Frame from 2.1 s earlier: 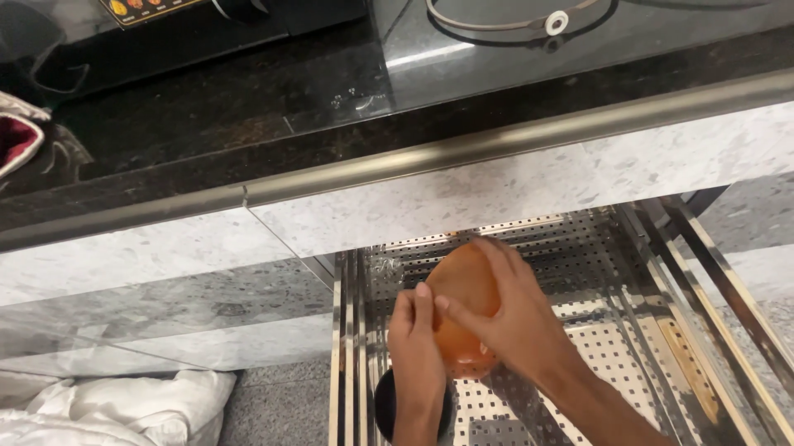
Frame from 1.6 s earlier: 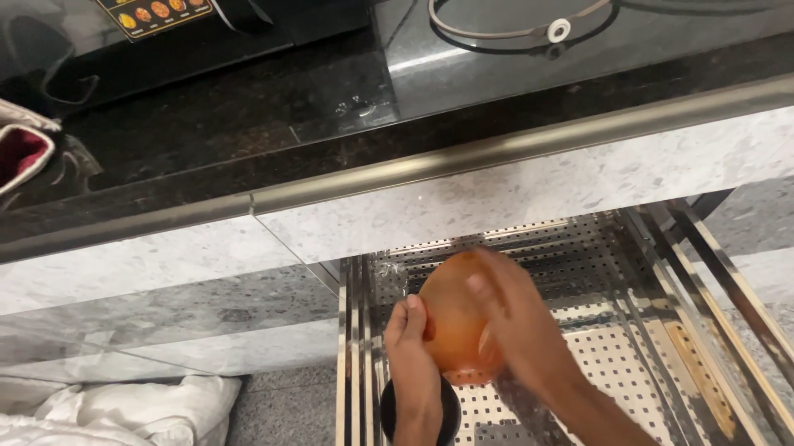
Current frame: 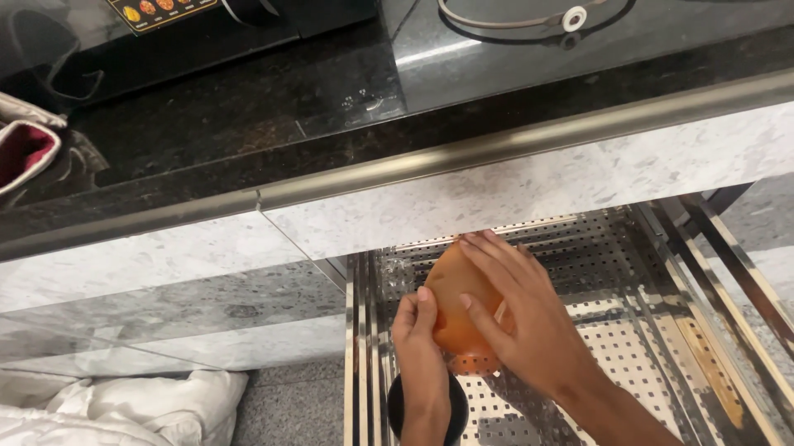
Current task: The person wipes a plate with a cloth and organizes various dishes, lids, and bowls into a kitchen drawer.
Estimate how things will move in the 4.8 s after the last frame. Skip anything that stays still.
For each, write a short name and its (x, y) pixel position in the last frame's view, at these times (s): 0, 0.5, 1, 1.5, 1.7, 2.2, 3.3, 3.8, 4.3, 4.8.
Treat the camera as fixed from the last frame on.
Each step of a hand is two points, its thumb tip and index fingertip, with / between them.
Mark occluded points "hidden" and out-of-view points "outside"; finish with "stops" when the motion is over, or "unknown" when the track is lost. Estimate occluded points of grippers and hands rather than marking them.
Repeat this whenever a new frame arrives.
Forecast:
left hand: (420, 290)/(441, 305) (414, 289)/(433, 307) (412, 292)/(431, 295) (403, 296)/(427, 288) (417, 296)/(439, 293) (420, 288)/(442, 297) (420, 293)/(434, 295) (425, 297)/(444, 298) (431, 282)/(455, 294) (408, 281)/(428, 284)
right hand: (465, 298)/(464, 241) (490, 270)/(496, 242) (480, 276)/(490, 242) (486, 268)/(497, 240) (523, 247)/(507, 258) (493, 263)/(505, 241) (494, 264)/(502, 244) (525, 252)/(514, 261) (509, 259)/(504, 241) (520, 246)/(508, 255)

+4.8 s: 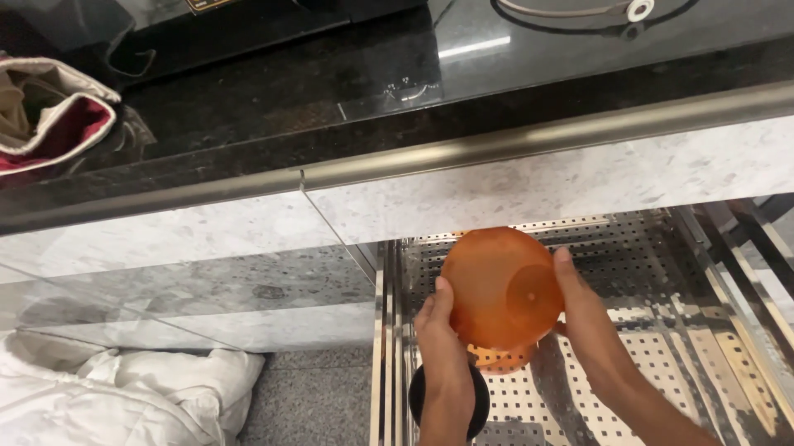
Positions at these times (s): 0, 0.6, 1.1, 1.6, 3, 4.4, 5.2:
orange translucent plastic bowl: (501, 289) (503, 289) (496, 292) (489, 289) (544, 342) (526, 323) (536, 319)
left hand: (440, 280)/(459, 285) (441, 284)/(469, 278) (441, 290)/(467, 281) (434, 292)/(454, 285) (508, 286)/(533, 301) (477, 290)/(501, 310) (488, 293)/(502, 317)
right hand: (559, 252)/(543, 260) (550, 270)/(559, 243) (498, 313)/(515, 251) (510, 318)/(513, 259) (527, 291)/(520, 262) (491, 316)/(536, 251) (552, 276)/(555, 260)

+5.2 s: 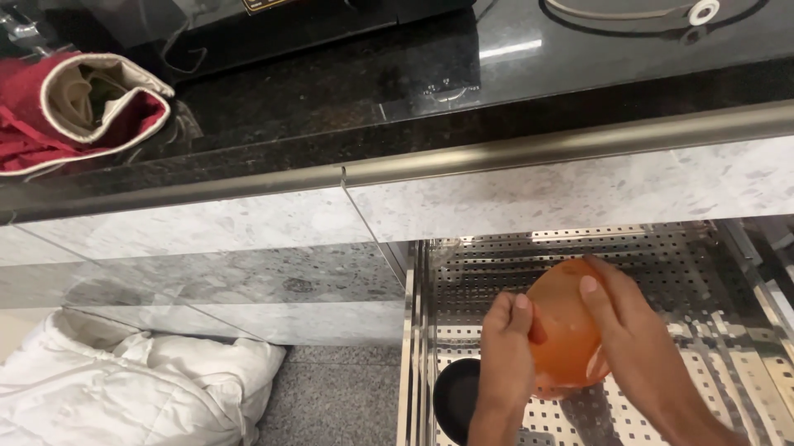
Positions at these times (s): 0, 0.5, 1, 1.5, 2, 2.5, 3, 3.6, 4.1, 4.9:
orange translucent plastic bowl: (568, 323) (556, 311) (559, 319) (578, 304) (564, 324) (560, 324) (564, 321) (566, 326) (559, 318) (552, 328)
left hand: (520, 294)/(533, 320) (505, 289)/(523, 313) (518, 297)/(534, 313) (528, 297)/(549, 319) (523, 299)/(545, 321) (514, 296)/(538, 312) (519, 293)/(542, 311) (521, 298)/(540, 322) (508, 295)/(529, 310) (501, 303)/(519, 318)
right hand: (588, 282)/(590, 266) (568, 290)/(580, 257) (541, 319)/(567, 253) (546, 318)/(599, 247) (563, 310)/(552, 264) (545, 334)/(537, 280) (533, 352)/(569, 256) (557, 318)/(560, 267) (545, 319)/(534, 274) (549, 323)/(549, 273)

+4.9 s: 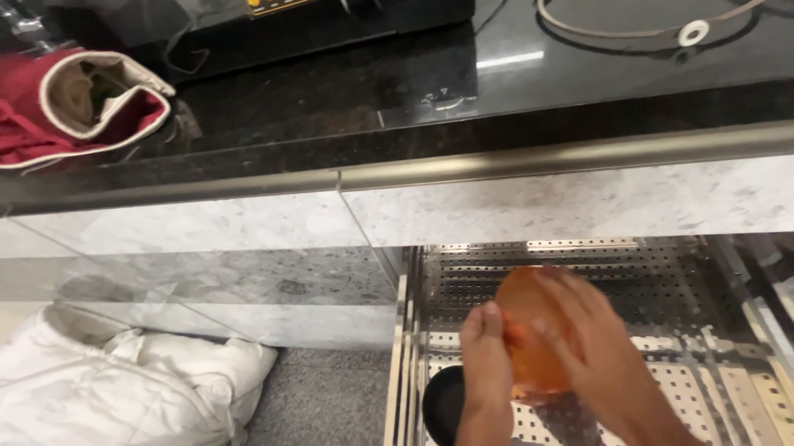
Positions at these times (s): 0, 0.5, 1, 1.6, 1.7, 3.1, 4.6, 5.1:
orange translucent plastic bowl: (538, 330) (550, 318) (559, 309) (553, 327) (557, 330) (520, 323) (554, 336) (562, 332)
left hand: (489, 305)/(506, 321) (502, 300)/(519, 322) (501, 294)/(526, 311) (503, 303)/(520, 331) (505, 305)/(522, 334) (472, 299)/(493, 321) (514, 310)/(537, 329) (508, 311)/(534, 328)
right hand: (535, 325)/(536, 275) (545, 319)/(567, 272) (557, 302)/(599, 265) (559, 303)/(558, 264) (560, 304)/(569, 263) (528, 325)/(521, 276) (558, 314)/(564, 279) (572, 310)/(580, 267)

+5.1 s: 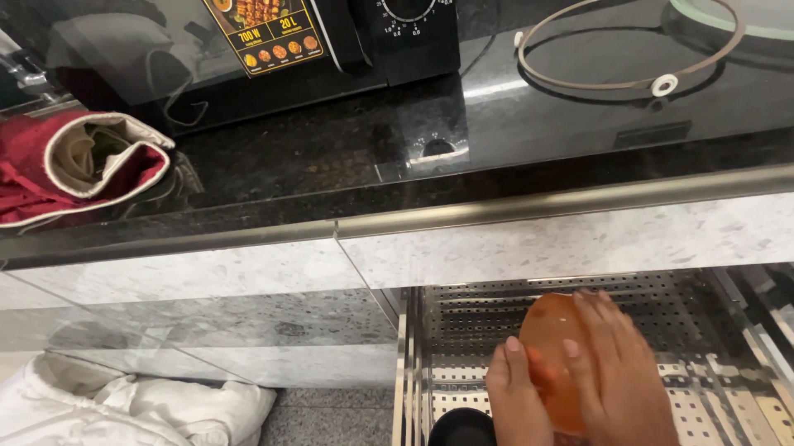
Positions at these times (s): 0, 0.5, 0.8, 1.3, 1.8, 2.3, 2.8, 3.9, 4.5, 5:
orange translucent plastic bowl: (561, 362) (539, 351) (529, 346) (545, 345) (553, 362) (544, 343) (561, 343) (570, 370) (557, 377) (570, 369)
left hand: (507, 340)/(534, 356) (475, 342)/(501, 354) (464, 349)/(487, 354) (478, 347)/(501, 340) (496, 346)/(523, 353) (484, 342)/(511, 353) (492, 350)/(511, 343) (512, 340)/(528, 363) (509, 343)/(525, 365) (519, 336)/(540, 357)
right hand: (569, 340)/(575, 296) (579, 341)/(587, 298) (539, 366)/(545, 313) (573, 333)/(601, 297) (556, 338)/(558, 299) (602, 317)/(585, 328) (635, 328)/(602, 332) (589, 318)/(585, 300) (535, 366)/(547, 306) (545, 343)/(581, 297)

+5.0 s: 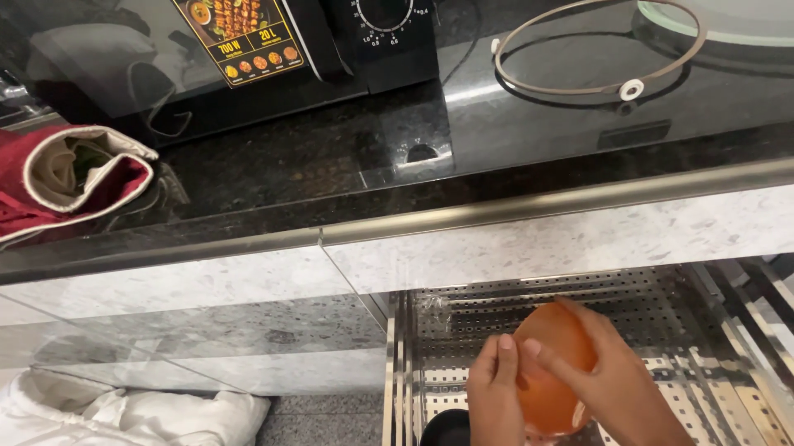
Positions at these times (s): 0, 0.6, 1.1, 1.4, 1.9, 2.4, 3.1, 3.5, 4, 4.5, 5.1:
orange translucent plastic bowl: (553, 368) (569, 363) (546, 382) (548, 363) (539, 366) (564, 363) (543, 357) (557, 348) (529, 356) (551, 345) (549, 368)
left hand: (504, 337)/(525, 357) (516, 341)/(533, 369) (505, 337)/(529, 350) (502, 340)/(525, 365) (495, 339)/(518, 360) (519, 344)/(543, 349) (498, 333)/(522, 351) (506, 335)/(530, 350) (480, 334)/(505, 346) (503, 332)/(524, 342) (508, 341)/(530, 339)
right hand: (527, 344)/(563, 297) (599, 315)/(589, 326) (528, 363)/(516, 320) (538, 343)/(566, 300) (514, 379)/(544, 296) (579, 325)/(594, 311) (512, 381)/(543, 292) (549, 322)/(584, 294) (503, 396)/(512, 305) (529, 343)/(567, 286) (546, 362)/(538, 319)

